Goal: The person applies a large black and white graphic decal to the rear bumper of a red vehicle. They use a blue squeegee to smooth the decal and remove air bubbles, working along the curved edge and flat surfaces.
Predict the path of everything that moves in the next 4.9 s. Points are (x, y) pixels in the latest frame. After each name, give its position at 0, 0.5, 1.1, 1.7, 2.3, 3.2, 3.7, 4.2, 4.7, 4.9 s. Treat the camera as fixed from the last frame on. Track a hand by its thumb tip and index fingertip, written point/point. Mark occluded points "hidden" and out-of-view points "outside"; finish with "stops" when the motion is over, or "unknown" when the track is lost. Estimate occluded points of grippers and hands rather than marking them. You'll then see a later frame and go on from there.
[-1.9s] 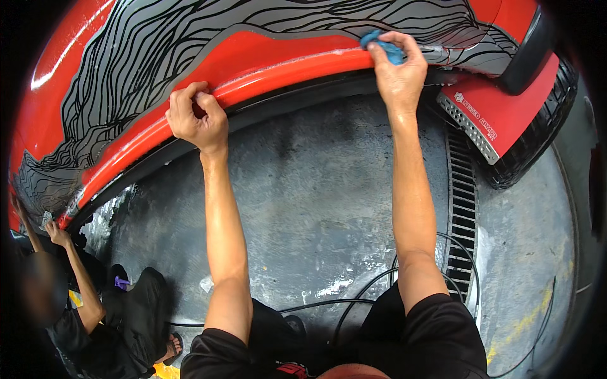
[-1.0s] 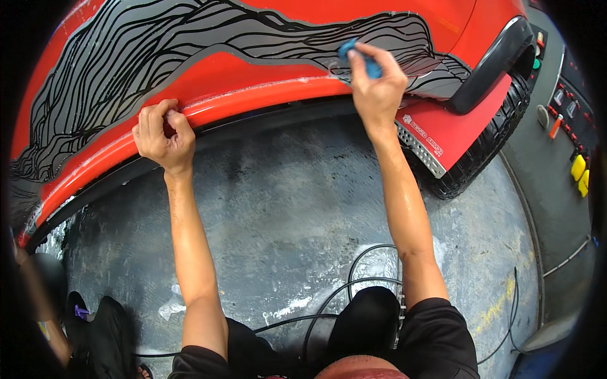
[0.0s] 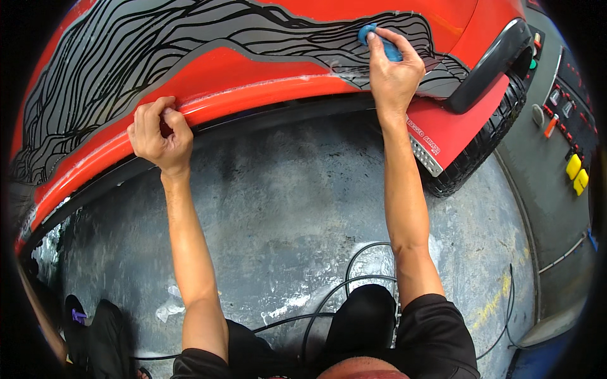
blue clay lump: (381, 43) (377, 41) (382, 37) (352, 43) (405, 34) (383, 48) (361, 58) (369, 63) (376, 53) (376, 51)
right hand: (365, 37)/(371, 34) (370, 34)/(375, 32) (378, 30)/(382, 30) (346, 37)/(351, 37) (403, 28)/(405, 29) (376, 43)/(378, 43) (366, 52)/(369, 52) (369, 56)/(372, 56) (381, 44)/(383, 44) (382, 41)/(385, 42)

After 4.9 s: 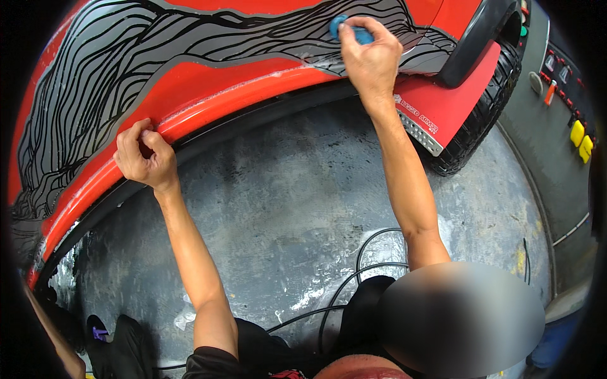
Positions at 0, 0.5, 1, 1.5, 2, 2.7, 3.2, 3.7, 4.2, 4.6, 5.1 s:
blue clay lump: (352, 31) (358, 30) (413, 20) (409, 2) (356, 17) (295, 79) (308, 79) (315, 73) (320, 78) (293, 78) (300, 80)
left hand: (142, 130)/(147, 118) (144, 129)/(146, 120) (146, 130)/(149, 119) (147, 128)/(151, 118) (148, 129)/(150, 119) (282, 89)/(275, 63) (290, 73)/(290, 59) (299, 68)/(300, 55) (306, 77)/(308, 65) (277, 79)/(273, 59) (282, 77)/(284, 62)
right hand: (356, 21)/(360, 21) (365, 21)/(368, 22) (403, 14)/(405, 16) outside (341, 12)/(345, 10) (290, 85)/(287, 60) (325, 84)/(314, 64) (321, 79)/(315, 62) (309, 84)/(306, 59) (283, 81)/(280, 65) (289, 76)/(285, 68)

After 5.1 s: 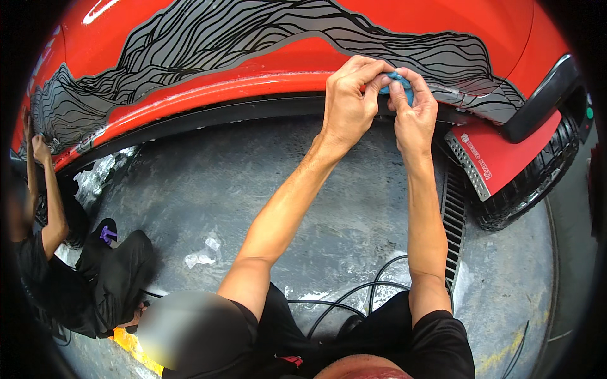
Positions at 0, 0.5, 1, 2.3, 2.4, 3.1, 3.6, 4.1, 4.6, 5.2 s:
blue clay lump: (397, 87) (389, 86) (383, 86) (472, 95) (468, 89) (476, 82) (452, 88) (464, 87) (452, 83) (455, 81)
left hand: (386, 79)/(391, 69) (370, 65)/(374, 69) (369, 76)/(372, 71) (342, 76)/(342, 67) (315, 75)/(314, 71) (304, 72)/(303, 71) stops
right hand: (390, 81)/(388, 75) (376, 77)/(377, 69) (368, 87)/(374, 73) (462, 86)/(470, 87) (460, 82)/(468, 82) (465, 75)/(470, 72) (439, 78)/(446, 77) (452, 75)/(457, 75) (446, 75)/(451, 75) (446, 71)/(451, 71)

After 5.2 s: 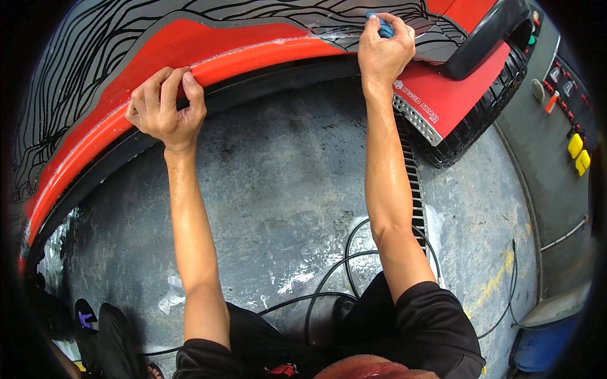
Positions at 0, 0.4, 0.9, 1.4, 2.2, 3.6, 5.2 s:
blue clay lump: (381, 26) (378, 25) (379, 27) (362, 37) (395, 37) (372, 36) (423, 15)
right hand: (368, 16)/(374, 15) (366, 19)/(371, 18) (364, 18)/(368, 18) (349, 28)/(354, 26) (384, 27)/(387, 29) (354, 31)/(359, 30) (421, 9)/(425, 8)

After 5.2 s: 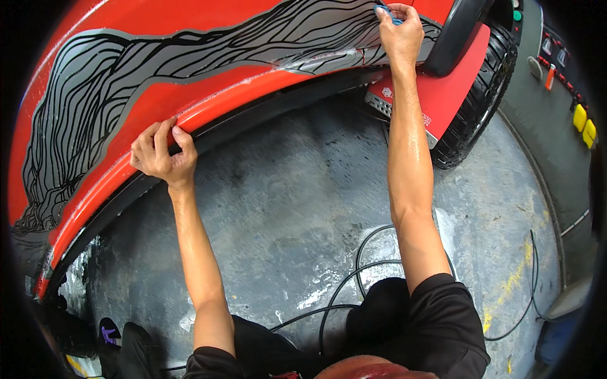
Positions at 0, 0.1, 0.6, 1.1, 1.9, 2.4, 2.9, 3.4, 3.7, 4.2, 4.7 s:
blue clay lump: (389, 15) (374, 22) (396, 34) (388, 38) (365, 49) (362, 46) (369, 32) (390, 11) (336, 2) (230, 43) (263, 87)
left hand: (176, 126)/(174, 117) (175, 126)/(173, 119) (175, 125)/(174, 117) (172, 126)/(172, 118) (173, 125)/(173, 118) (172, 125)/(172, 118) (171, 127)/(171, 119) (176, 126)/(176, 117) (176, 126)/(176, 119) (177, 123)/(177, 114) (257, 92)/(246, 63)
right hand: (385, 10)/(389, 8) (371, 16)/(380, 13) (382, 31)/(389, 29) (382, 33)/(386, 31) (357, 43)/(364, 40) (353, 41)/(359, 38) (369, 23)/(376, 21) (382, 3)/(390, 3) outside (217, 42)/(226, 33) (268, 58)/(253, 55)

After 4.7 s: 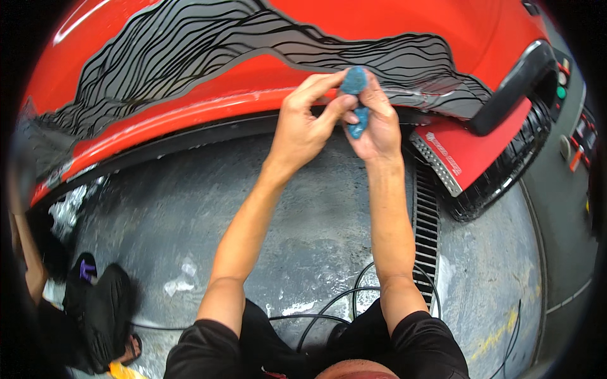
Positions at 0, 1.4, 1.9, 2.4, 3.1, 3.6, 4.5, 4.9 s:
blue clay lump: (356, 99) (220, 40) (266, 35) (250, 34) (219, 31) (184, 40) outside (94, 89)
left hand: (352, 100)/(348, 75) (238, 39)/(236, 29) (271, 35)/(268, 30) (256, 32)/(251, 27) (229, 20)/(222, 17) (198, 24)/(194, 23) outside (108, 68)/(101, 66)
right hand: (366, 79)/(355, 71) (380, 75)/(369, 73) (386, 76)/(377, 74) (385, 80)/(378, 78) (378, 78)/(372, 76) (386, 77)/(381, 75) (374, 80)/(369, 77) (373, 81)/(367, 79)

